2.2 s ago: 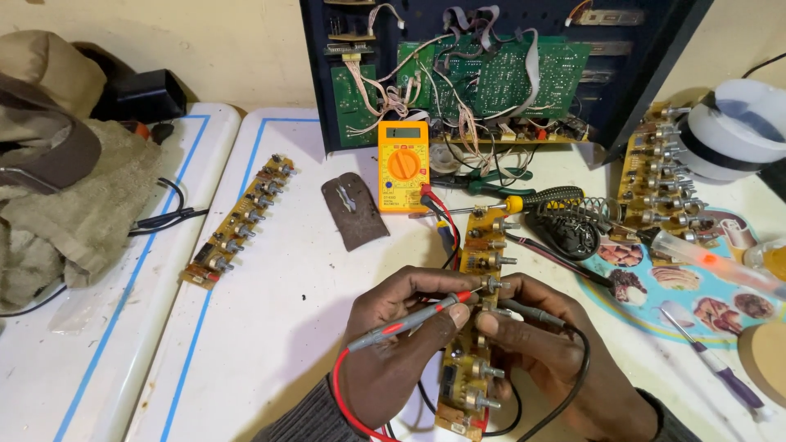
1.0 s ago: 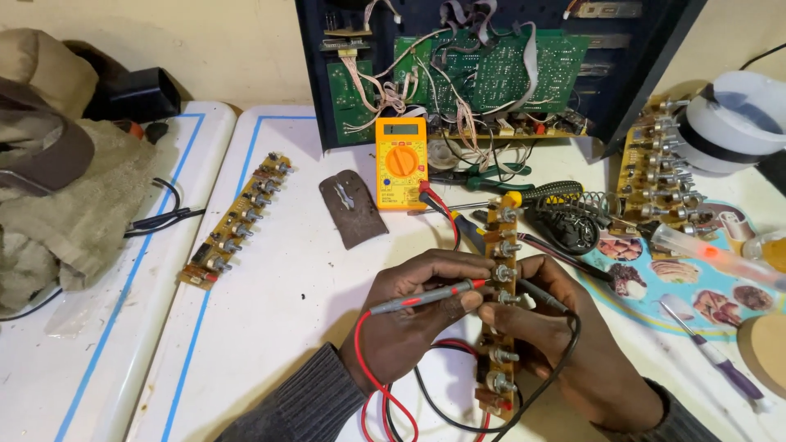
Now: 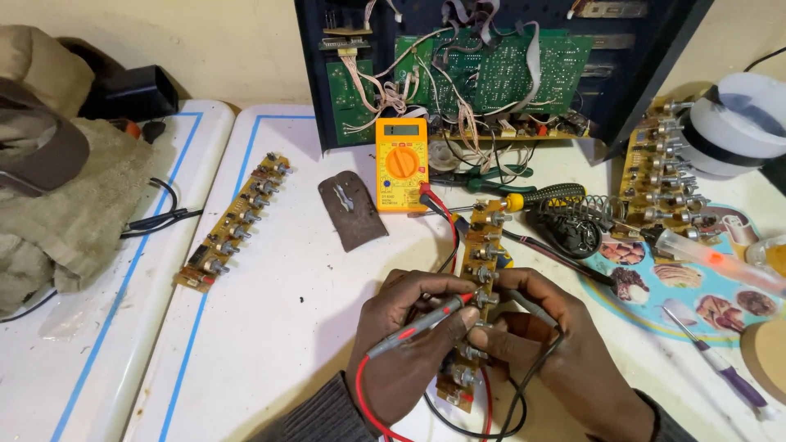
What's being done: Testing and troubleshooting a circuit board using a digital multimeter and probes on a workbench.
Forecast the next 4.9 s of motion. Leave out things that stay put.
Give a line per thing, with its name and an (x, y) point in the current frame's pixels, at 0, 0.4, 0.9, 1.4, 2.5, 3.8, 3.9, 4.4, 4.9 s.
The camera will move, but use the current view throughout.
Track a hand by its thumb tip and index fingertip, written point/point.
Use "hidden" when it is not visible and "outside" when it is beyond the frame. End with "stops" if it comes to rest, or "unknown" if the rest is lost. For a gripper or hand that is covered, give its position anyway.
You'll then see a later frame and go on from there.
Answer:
long green and yellow circuit board with knobs: (474, 304) (498, 296) (474, 281) (461, 290) (468, 296) (455, 282) stops
red and grey multimeter probe: (421, 324) (431, 330) (404, 314) (363, 305) (386, 307) (415, 314) (414, 316) (402, 327) (399, 328)
black and grey multimeter probe: (532, 308) (550, 309) (537, 309) (615, 313) (501, 350) (556, 306) (601, 333) (539, 346) (527, 327)
left hand: (472, 310)/(471, 292) (492, 327)/(483, 288) (468, 309)/(456, 273) (427, 287)/(432, 268) (436, 302)/(437, 287) (455, 308)/(456, 292) (453, 309)/(455, 294) (439, 317)/(441, 310) (437, 316)/(440, 308)
right hand: (473, 332)/(490, 293) (484, 329)/(511, 288) (487, 330)/(492, 274) (571, 285)/(553, 261) (477, 345)/(472, 328) (526, 299)/(520, 285) (551, 300)/(536, 294) (503, 332)/(507, 325) (488, 313)/(501, 317)

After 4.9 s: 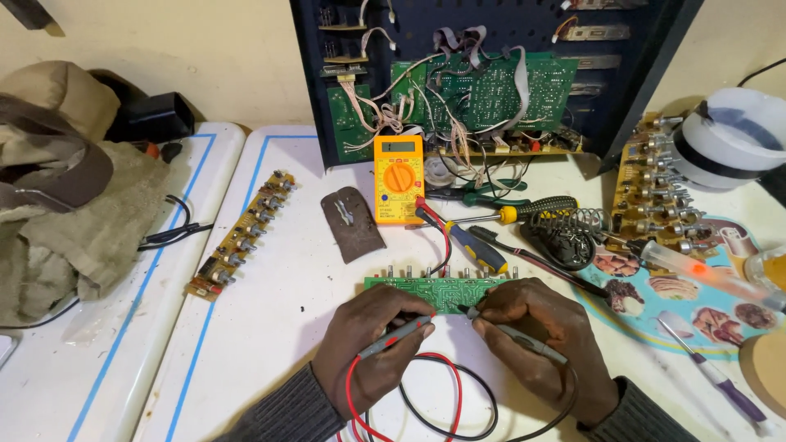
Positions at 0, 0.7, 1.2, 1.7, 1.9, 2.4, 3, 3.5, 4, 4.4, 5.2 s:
long green and yellow circuit board with knobs: (452, 295) (452, 295) (448, 292) (456, 308) (478, 309) (469, 302) (445, 320) (452, 304) (455, 299) stops
red and grey multimeter probe: (394, 336) (399, 345) (402, 347) (356, 340) (366, 370) (377, 369) (380, 332) (412, 363) (411, 348) (408, 346) (405, 343)
black and grey multimeter probe: (518, 336) (515, 329) (505, 303) (510, 321) (523, 332) (531, 330) (511, 325) (504, 302) (580, 305) (545, 320) (533, 315)
left hand: (431, 325)/(434, 318) (428, 328)/(432, 320) (433, 328)/(433, 322) (408, 305)/(403, 289) (420, 325)/(414, 309) (430, 335)/(429, 317) (419, 304)/(413, 286) (446, 340)/(447, 328) (445, 334)/(447, 324) stops
right hand: (480, 323)/(494, 327) (473, 317)/(490, 325) (480, 308)/(467, 274) (496, 326)/(486, 318) (495, 343)/(499, 339) (502, 322)/(500, 320) (486, 321)/(482, 311) (482, 321)/(459, 278) (544, 298)/(511, 292) (506, 312)/(499, 305) (497, 311)/(488, 309)

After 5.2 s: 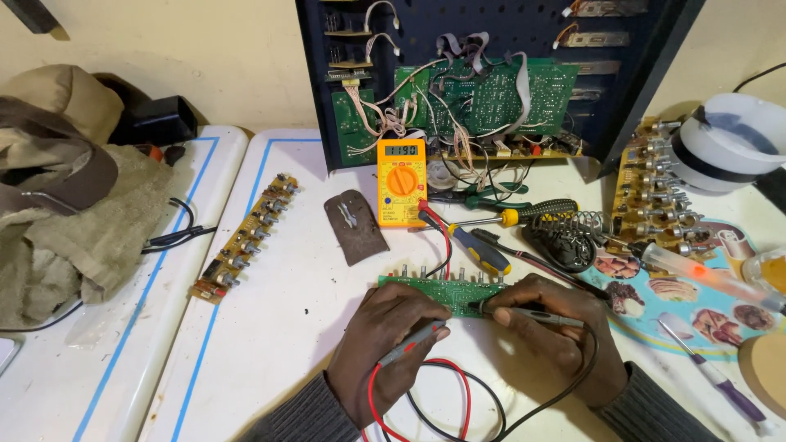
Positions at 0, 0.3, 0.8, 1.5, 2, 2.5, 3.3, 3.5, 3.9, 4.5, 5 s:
red and grey multimeter probe: (410, 344) (407, 336) (410, 339) (414, 344) (414, 341) (412, 340) (439, 370) (453, 388) (463, 362) stops
black and grey multimeter probe: (536, 316) (533, 306) (533, 307) (532, 308) (533, 307) (534, 309) (474, 324) (468, 347) (477, 337) (482, 348) (482, 347)
white smartphone: (6, 354) (6, 354) (6, 354) (6, 354) (6, 354) (6, 354) (6, 354) (6, 354) (6, 354) outside outside
left hand: (447, 331)/(450, 319) (443, 325)/(447, 313) (443, 326)/(449, 317) (444, 326)/(448, 326) (444, 325)/(449, 324) (445, 327)/(448, 325) (447, 359)/(436, 323) (451, 342)/(455, 324) (52, 364)/(35, 339) outside outside
right hand: (501, 312)/(491, 310) (498, 302)/(490, 304) (498, 303)/(491, 306) (497, 304)/(490, 305) (497, 304)/(489, 304) (497, 306)/(490, 304) (452, 394)/(447, 332) (456, 387)/(440, 354) (452, 368)/(443, 350) (450, 365)/(437, 349) (453, 362)/(437, 348)

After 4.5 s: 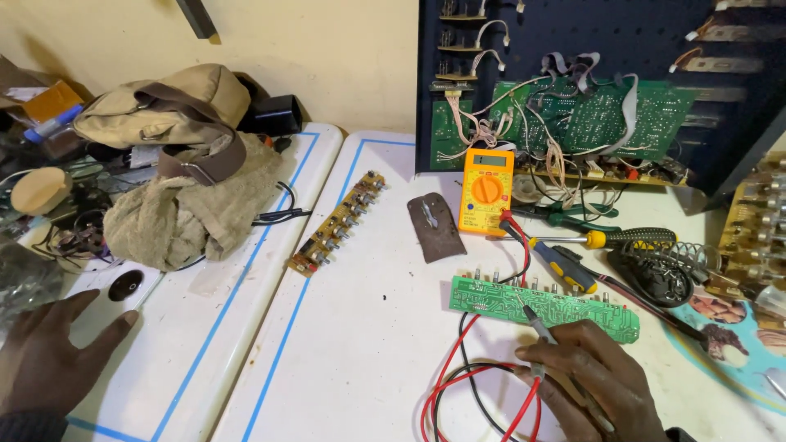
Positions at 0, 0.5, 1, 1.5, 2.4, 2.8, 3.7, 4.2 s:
red and grey multimeter probe: (538, 366) (539, 365) (539, 364) (539, 362) (537, 363) (570, 351) (484, 296) (484, 308)
black and grey multimeter probe: (564, 361) (564, 360) (562, 357) (561, 356) (561, 358) (604, 348) (660, 357) (602, 374)
white smartphone: (101, 313) (86, 296) (78, 303) (75, 303) (100, 288) (129, 302) (187, 283) (187, 283)
left hand: (131, 316)/(89, 291) (74, 289)/(38, 338) (63, 282)/(30, 330) (53, 282)/(55, 294) (89, 303)/(95, 287) (158, 313)/(145, 284) (521, 300)/(530, 289) (524, 309)/(529, 298)
right hand: (529, 371)/(515, 354) (531, 369)/(514, 353) (529, 369)/(515, 355) (527, 371)/(515, 350) (527, 369)/(512, 353) (550, 340)/(551, 325) (621, 329)/(627, 318) (563, 348)/(575, 352)

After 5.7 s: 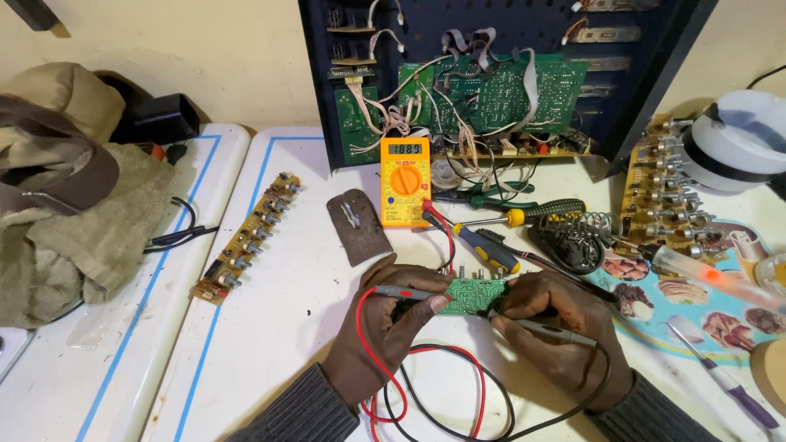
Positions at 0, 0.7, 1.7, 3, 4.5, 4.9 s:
black and grey multimeter probe: (548, 330) (544, 325) (540, 318) stops
right hand: (499, 321)/(515, 322) (497, 319)/(516, 321) (492, 312)/(514, 314) (492, 300)/(511, 303) stops

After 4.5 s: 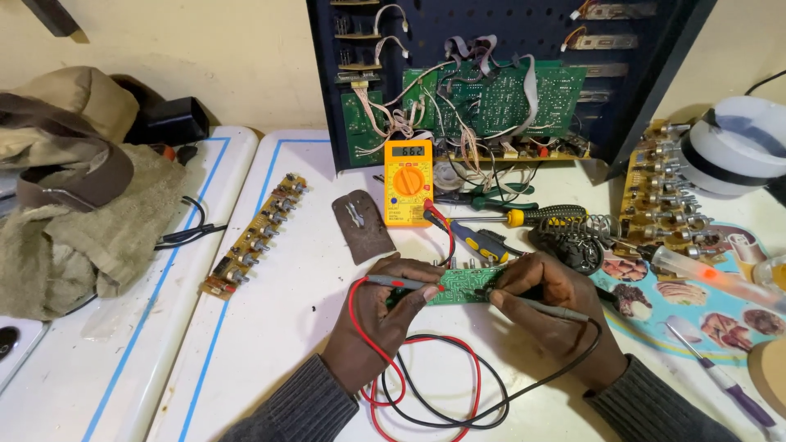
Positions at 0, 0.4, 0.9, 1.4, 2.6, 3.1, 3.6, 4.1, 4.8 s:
long green and yellow circuit board with knobs: (462, 285) (462, 284) (463, 285) (445, 269) (447, 262) stops
red and grey multimeter probe: (402, 282) (402, 281) (403, 283) (387, 269) (387, 258) stops
black and grey multimeter probe: (540, 307) (537, 311) (535, 311) (510, 293) (513, 284) stops
left hand: (435, 284)/(445, 281) (435, 284)/(444, 279) (435, 285)/(443, 282) (419, 272)/(426, 266) (420, 263)/(426, 257) stops
right hand: (494, 298)/(511, 301) (491, 300)/(509, 305) (489, 302)/(508, 307) (469, 288)/(487, 290) (471, 283)/(483, 277) stops

